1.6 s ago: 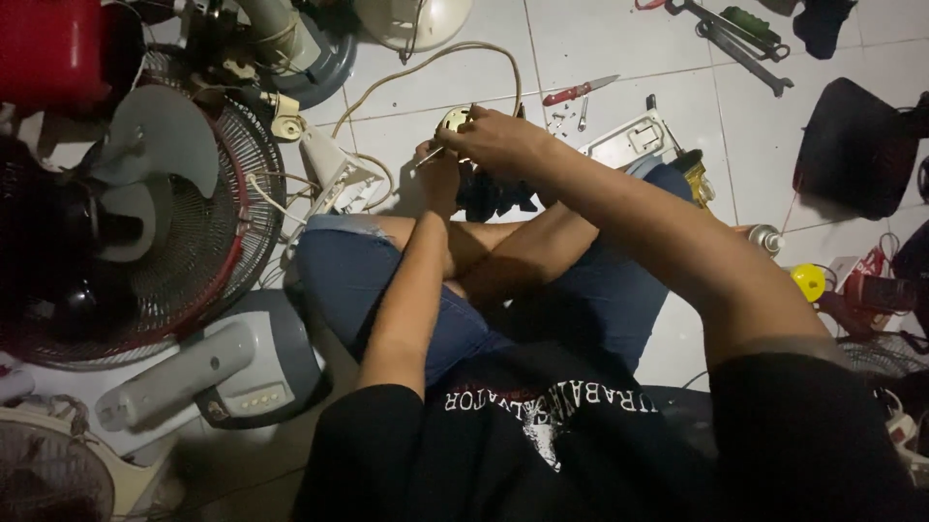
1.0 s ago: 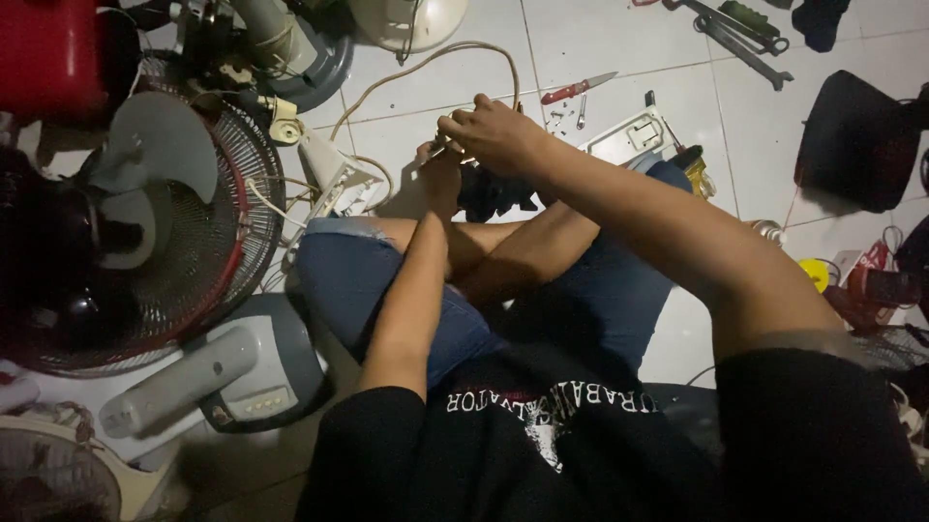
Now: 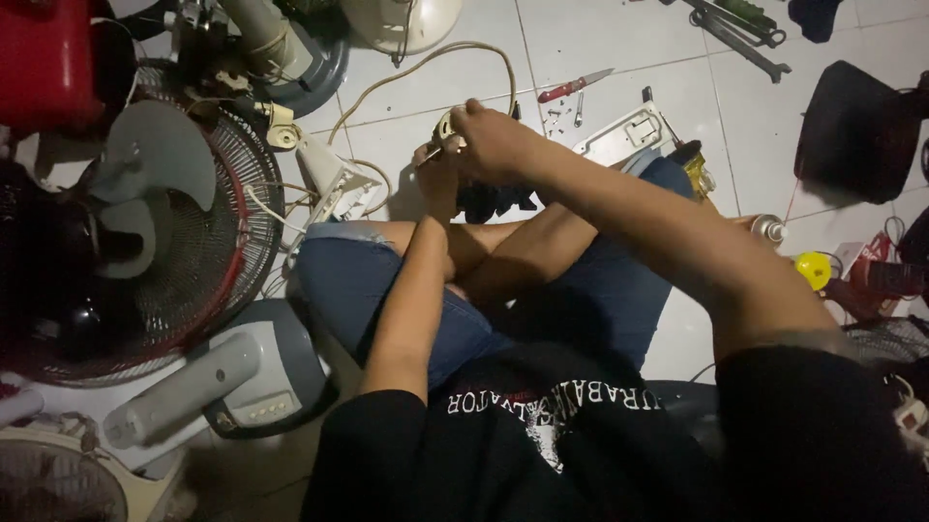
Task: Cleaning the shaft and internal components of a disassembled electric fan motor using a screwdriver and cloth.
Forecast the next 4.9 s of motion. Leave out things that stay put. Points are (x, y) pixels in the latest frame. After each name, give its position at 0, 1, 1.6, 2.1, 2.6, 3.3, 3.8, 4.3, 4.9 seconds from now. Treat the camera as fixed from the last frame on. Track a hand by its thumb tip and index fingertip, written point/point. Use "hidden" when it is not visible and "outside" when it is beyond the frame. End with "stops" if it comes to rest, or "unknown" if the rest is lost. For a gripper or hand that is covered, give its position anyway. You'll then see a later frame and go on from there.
left hand: (453, 140)/(439, 146) (457, 141)/(439, 144) (452, 153)/(452, 162) (452, 144)/(441, 144) stops
right hand: (456, 155)/(460, 133) (466, 157)/(440, 126) (466, 156)/(445, 142) (461, 155)/(453, 132) (458, 141)/(466, 104) (466, 147)/(459, 120) (471, 147)/(469, 102) (477, 156)/(455, 138) (464, 147)/(455, 125)

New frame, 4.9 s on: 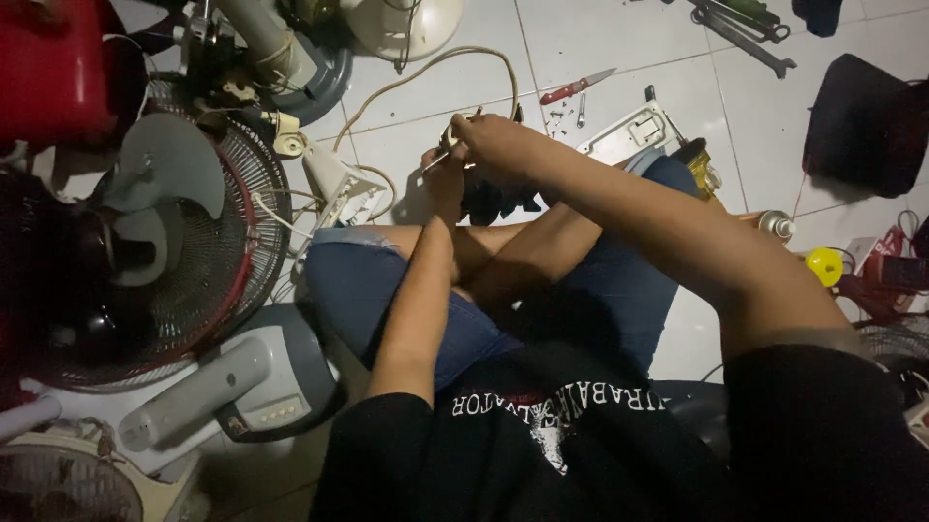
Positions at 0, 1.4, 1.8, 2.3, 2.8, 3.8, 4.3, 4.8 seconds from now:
metal fan motor: (457, 130) (462, 126) (456, 136) (455, 136) (455, 143) (446, 151) stops
left hand: (468, 146)/(446, 150) (460, 145)/(446, 149) (470, 140)/(453, 144) (467, 141)/(447, 147) (463, 149)/(442, 154) (434, 175)/(445, 171) (443, 176)/(451, 170) (454, 180)/(449, 167)
right hand: (466, 152)/(458, 130) (470, 154)/(454, 131) (467, 163)/(462, 119) (475, 149)/(462, 112) (468, 155)/(452, 121) stops

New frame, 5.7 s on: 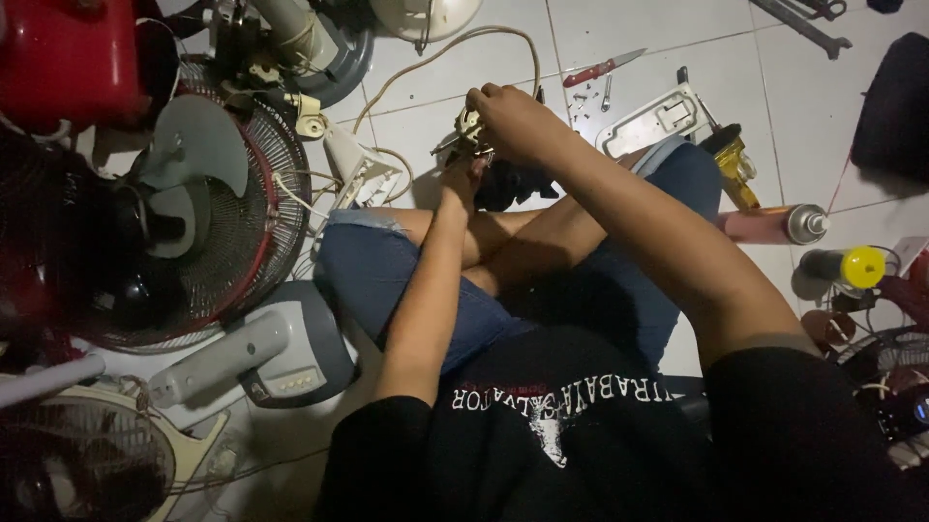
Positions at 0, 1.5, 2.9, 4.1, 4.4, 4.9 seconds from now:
right hand: (492, 129)/(474, 106) (469, 138)/(475, 116) (481, 140)/(486, 115) (476, 134)/(477, 118) (481, 137)/(476, 122) (488, 130)/(491, 107)

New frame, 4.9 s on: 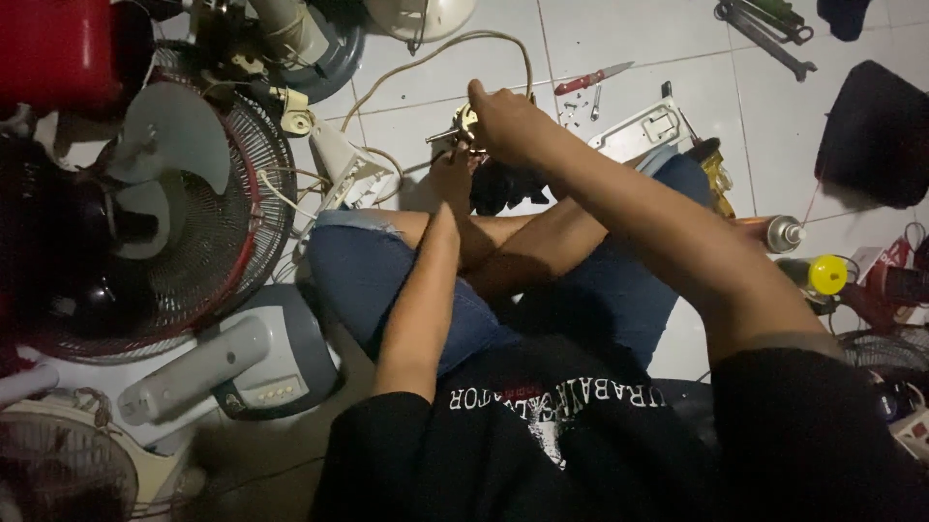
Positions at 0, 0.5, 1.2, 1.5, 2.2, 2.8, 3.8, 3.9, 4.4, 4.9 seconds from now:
red-handled screwdriver: hidden hidden hidden hidden (511, 103) (498, 120) (488, 119) stops
right hand: (479, 127)/(483, 105) (478, 132)/(478, 117) (494, 140)/(461, 123) (470, 137)/(469, 116) (514, 127)/(511, 85) (488, 138)/(499, 108) (480, 139)/(486, 109) (478, 139)/(486, 113) (480, 137)/(489, 111) (470, 114)/(501, 111)

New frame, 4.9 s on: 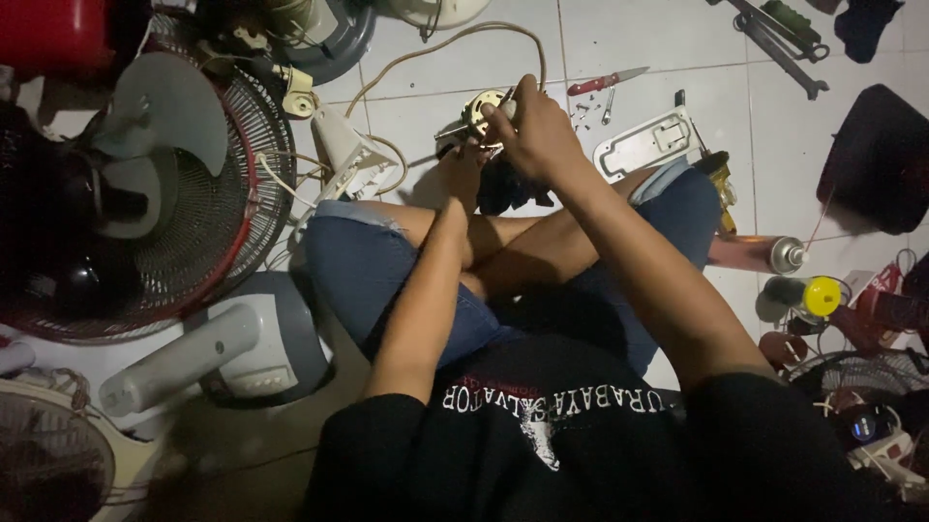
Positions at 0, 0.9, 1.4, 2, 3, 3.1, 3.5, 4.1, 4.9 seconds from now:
metal fan motor: (486, 115) (481, 114) (482, 113) (488, 117) (476, 127) (473, 130) (463, 130) (458, 126) (469, 124)
red-handled screwdriver: (505, 113) hidden hidden (555, 115) (540, 160) (538, 165) (530, 169) (527, 171) (564, 168)
left hand: (469, 142)/(480, 152) (467, 142)/(477, 149) (469, 139)/(480, 152) (469, 140)/(472, 144) (470, 146)/(461, 148) (463, 155)/(460, 150) (464, 160)/(461, 150) (462, 145)/(459, 135) (458, 142)/(459, 123)
right hand: (488, 110)/(520, 109) (488, 130)/(503, 115) (514, 138)/(494, 117) (582, 77)/(576, 78) (507, 110)/(500, 116) (513, 111)/(504, 110) (514, 111)/(504, 126) (519, 112)/(513, 133) (549, 163)/(572, 175)

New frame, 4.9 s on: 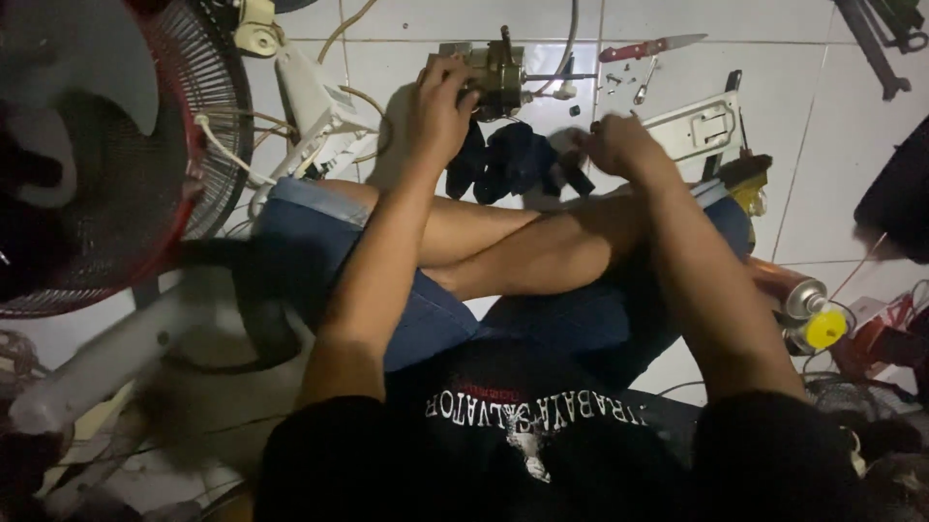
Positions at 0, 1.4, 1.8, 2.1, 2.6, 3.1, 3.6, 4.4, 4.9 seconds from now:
metal fan motor: (489, 78) (514, 76) (507, 65) (510, 71) (505, 82) (501, 94) stops
red-handled screwdriver: (592, 142) (821, 37) (799, 42) (674, 71) (703, 42) (571, 110) (578, 110) (573, 105) (573, 103)
left hand: (472, 98)/(477, 75) (490, 101)/(493, 91) (487, 93)/(489, 86) (492, 99)/(494, 90) (489, 106)/(493, 92) (486, 114)/(487, 105) (489, 111)/(489, 104) stops
right hand: (576, 134)/(600, 151) (785, 52)/(790, 56) (775, 45)/(787, 44) (649, 101)/(656, 96) (675, 64)/(689, 70) (581, 120)/(587, 107) (586, 123)/(585, 106) (582, 118)/(583, 95) (603, 83)/(594, 95)

